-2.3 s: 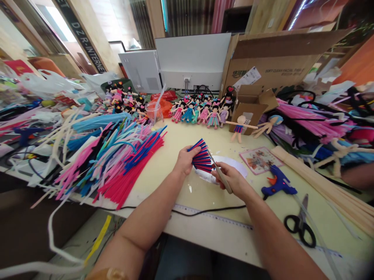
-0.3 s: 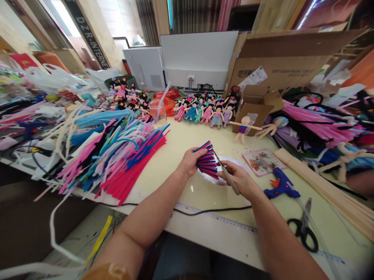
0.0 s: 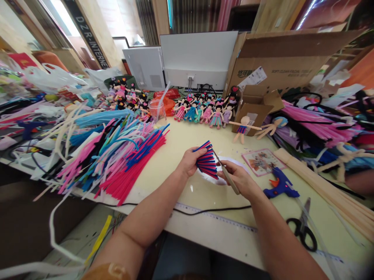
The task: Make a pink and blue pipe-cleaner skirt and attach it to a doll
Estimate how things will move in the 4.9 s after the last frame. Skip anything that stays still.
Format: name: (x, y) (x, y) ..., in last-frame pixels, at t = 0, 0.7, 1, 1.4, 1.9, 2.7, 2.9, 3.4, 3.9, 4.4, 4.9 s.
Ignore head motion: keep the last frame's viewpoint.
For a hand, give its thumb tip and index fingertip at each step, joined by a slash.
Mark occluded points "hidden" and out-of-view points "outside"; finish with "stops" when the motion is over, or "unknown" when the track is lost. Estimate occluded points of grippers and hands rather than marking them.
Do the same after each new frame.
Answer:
pink and blue pipe-cleaner skirt: (206, 159) (207, 159) (206, 158) (206, 161) (207, 162) (207, 162) (208, 163) (207, 162) (204, 156) (200, 155) (208, 162)
beige-handled scissors: (225, 171) (225, 170) (223, 170) (223, 170) (224, 170) (225, 169) (224, 170) (229, 165) (231, 161) (234, 167) (244, 175)
left hand: (209, 149)/(207, 150) (207, 146)/(207, 149) (206, 146)/(205, 149) (208, 148)/(206, 151) (210, 149)/(208, 152) (210, 149)/(208, 152) (210, 149)/(208, 152) (209, 148)/(207, 151) (197, 144)/(204, 144) (193, 143)/(199, 142) (204, 150)/(208, 144)
right hand: (216, 171)/(215, 166) (216, 172)/(216, 167) (214, 172)/(214, 168) (215, 171)/(214, 168) (216, 171)/(215, 168) (215, 170)/(216, 169) (214, 170)/(215, 168) (220, 166)/(220, 165) (235, 169)/(235, 164) (237, 175)/(238, 166) (241, 165)/(241, 161)

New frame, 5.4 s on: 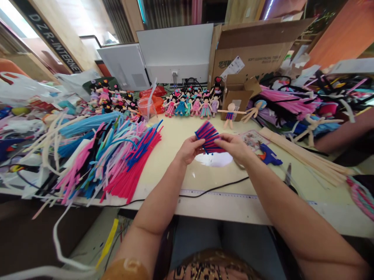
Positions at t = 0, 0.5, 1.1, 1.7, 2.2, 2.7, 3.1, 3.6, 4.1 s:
pink and blue pipe-cleaner skirt: (209, 138) (188, 129) (189, 129) (190, 130) (190, 130) (191, 131) (194, 134) (203, 134) (206, 134)
pink and blue pipe-cleaner trimmings: (218, 146) (218, 146) (218, 146) (212, 159) (208, 157) hidden hidden hidden hidden
left hand: (206, 138)/(207, 136) (183, 129)/(184, 129) (184, 130)/(185, 129) (184, 130)/(185, 130) (185, 130)/(186, 130) (187, 131)/(187, 130) (190, 135)/(191, 133) (201, 136)/(201, 135) (203, 137)/(199, 139)
right hand: (214, 142)/(213, 141) (212, 146)/(211, 144) (218, 149)/(213, 149) (215, 167)/(218, 155) (211, 162)/(208, 157) (213, 156)/(214, 155) (245, 71)/(248, 68) (230, 84)/(231, 89) (212, 148)/(216, 150)

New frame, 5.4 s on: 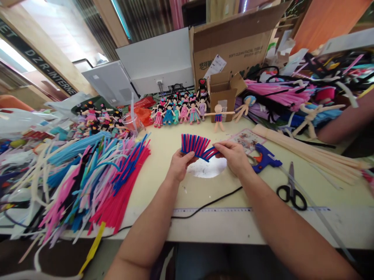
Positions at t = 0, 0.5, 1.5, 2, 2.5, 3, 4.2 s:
pink and blue pipe-cleaner skirt: (198, 146) (201, 148) (211, 160) (213, 165) (199, 150) (196, 148) (188, 147)
left hand: (195, 152)/(192, 149) (197, 153)/(195, 150) (209, 166)/(206, 155) (211, 170)/(210, 160) (199, 155)/(194, 148) (196, 153)/(190, 147) (187, 149)/(184, 147)
right hand: (214, 145)/(213, 145) (215, 143)/(210, 143) (214, 145)/(213, 146) (222, 140)/(222, 142) (215, 146)/(215, 148) (213, 149)/(216, 150) (212, 76)/(218, 78)

